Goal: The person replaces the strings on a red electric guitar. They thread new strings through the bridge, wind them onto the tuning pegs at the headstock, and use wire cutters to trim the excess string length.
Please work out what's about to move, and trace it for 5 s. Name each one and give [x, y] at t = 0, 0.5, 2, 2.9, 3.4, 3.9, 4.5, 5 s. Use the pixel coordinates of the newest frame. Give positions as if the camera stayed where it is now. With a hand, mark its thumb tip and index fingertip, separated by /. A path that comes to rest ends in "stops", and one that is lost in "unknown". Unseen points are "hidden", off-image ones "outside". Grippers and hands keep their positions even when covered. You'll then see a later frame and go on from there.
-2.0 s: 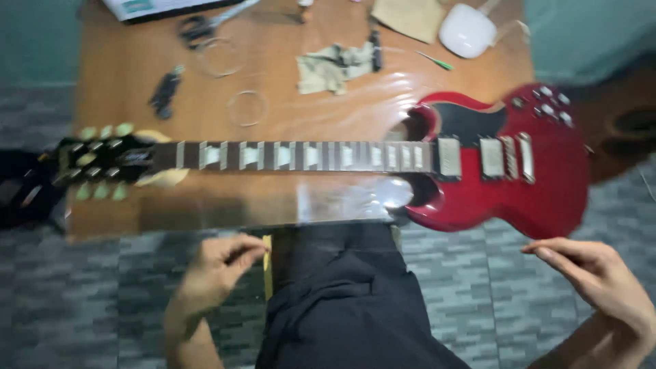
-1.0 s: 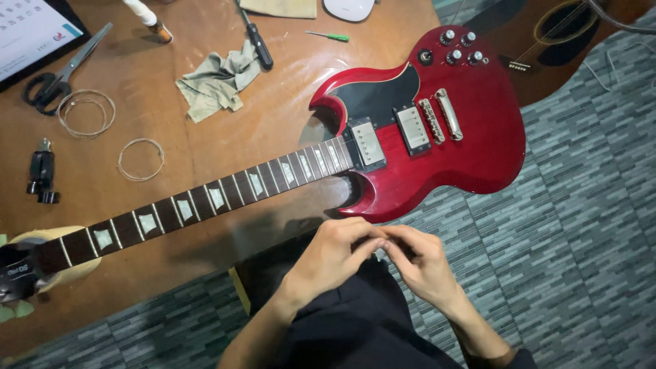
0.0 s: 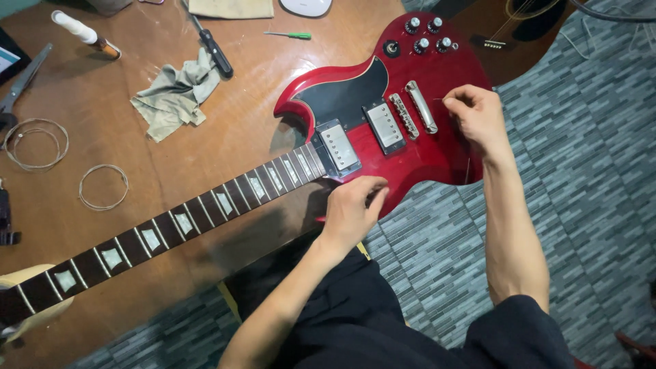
thin metal guitar string: [439, 99] [431, 102] [429, 102] [396, 121] [323, 150] [193, 207] outside outside
left hand: [387, 191]/[389, 183] [386, 190]/[388, 183] [417, 104]/[417, 106] unknown
right hand: [446, 103]/[442, 101] [437, 101]/[436, 100] [427, 103]/[427, 94] [428, 104]/[424, 93] [417, 110]/[414, 97] [405, 121]/[401, 108] outside outside

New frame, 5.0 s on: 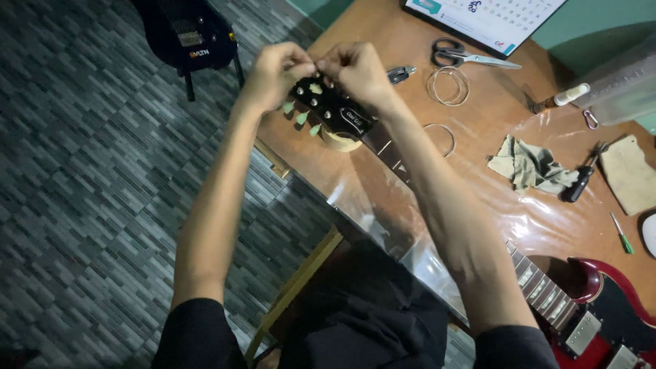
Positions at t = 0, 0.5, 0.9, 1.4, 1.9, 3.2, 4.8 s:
thin metal guitar string: [317, 70] [314, 67] [316, 69] [317, 70] [313, 70] [327, 85] hidden
left hand: [315, 67]/[313, 67] [303, 71]/[306, 65] [309, 72]/[312, 67] [310, 71]/[313, 69] [307, 72]/[312, 63] [287, 50]/[286, 60] [285, 51]/[275, 57]
right hand: [317, 64]/[320, 72] [325, 66]/[325, 70] [326, 64]/[326, 69] [326, 64]/[326, 69] [318, 74]/[320, 73] [366, 112]/[367, 117] [402, 174]/[410, 166]

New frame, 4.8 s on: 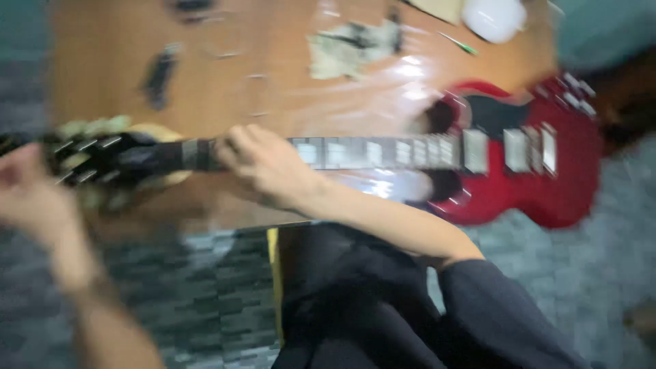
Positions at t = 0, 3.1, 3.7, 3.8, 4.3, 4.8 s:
black string winder with cutter: [160, 77] [160, 77] [156, 99] [152, 105] [82, 89] [73, 114]
left hand: [37, 145]/[31, 160] [72, 110]/[56, 113] [26, 155]/[22, 162] [21, 157]/[17, 165] [21, 152]/[14, 158] [20, 153]/[15, 159]
right hand: [234, 168]/[231, 158] [540, 141]/[540, 131] [171, 85]/[157, 73] [166, 89]/[162, 87] [116, 88]/[83, 76] [96, 108]/[69, 102]

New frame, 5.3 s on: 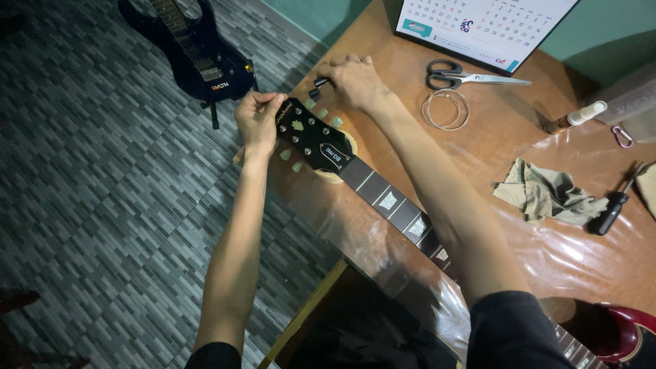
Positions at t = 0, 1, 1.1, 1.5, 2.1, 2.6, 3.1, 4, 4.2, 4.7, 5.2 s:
black string winder with cutter: [320, 85] [329, 93] [325, 91] [317, 92] [314, 86] [323, 104] [321, 104] [315, 98] [310, 89] [305, 92] [318, 106]
left hand: [282, 95]/[276, 95] [283, 95]/[276, 95] [283, 94]/[276, 94] [283, 94]/[276, 95] [283, 96]/[277, 98] [287, 94]/[280, 95] [286, 96]/[280, 96] [291, 96]/[285, 96] [293, 95]/[286, 96] stops
right hand: [335, 99]/[318, 75] [326, 87]/[328, 83] [322, 76]/[333, 87] [301, 75]/[323, 81] [320, 89]/[320, 77] [333, 110]/[339, 104] [335, 105]/[340, 98] [318, 89]/[323, 87] [312, 79]/[311, 73] [305, 58]/[312, 73] [320, 98]/[328, 99]

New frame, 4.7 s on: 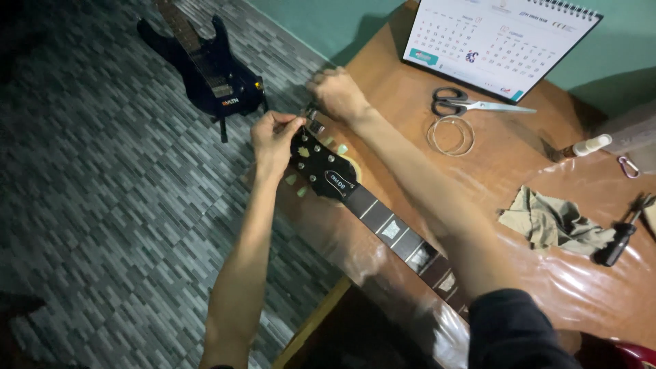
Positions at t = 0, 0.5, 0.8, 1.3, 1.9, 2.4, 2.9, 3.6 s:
thin metal guitar string: [394, 227] [396, 236] [395, 236] [396, 234] [396, 235] [397, 237] [401, 237] [404, 239]
black string winder with cutter: [314, 115] [327, 128] [324, 138] [330, 139] [324, 133] [330, 136] [332, 134] [325, 127]
left hand: [303, 119]/[296, 119] [303, 121]/[299, 124] [304, 122]/[300, 124] [306, 123]/[301, 124] [312, 123]/[306, 123] [292, 144]/[287, 132] [305, 152]/[309, 141] [332, 177]/[331, 167]
right hand: [315, 83]/[321, 96] [328, 120]/[336, 122] [339, 120]/[344, 129] [333, 132]/[343, 133] [340, 118]/[343, 121] [348, 120]/[351, 123] [347, 127]/[353, 129] [326, 118]/[335, 111]

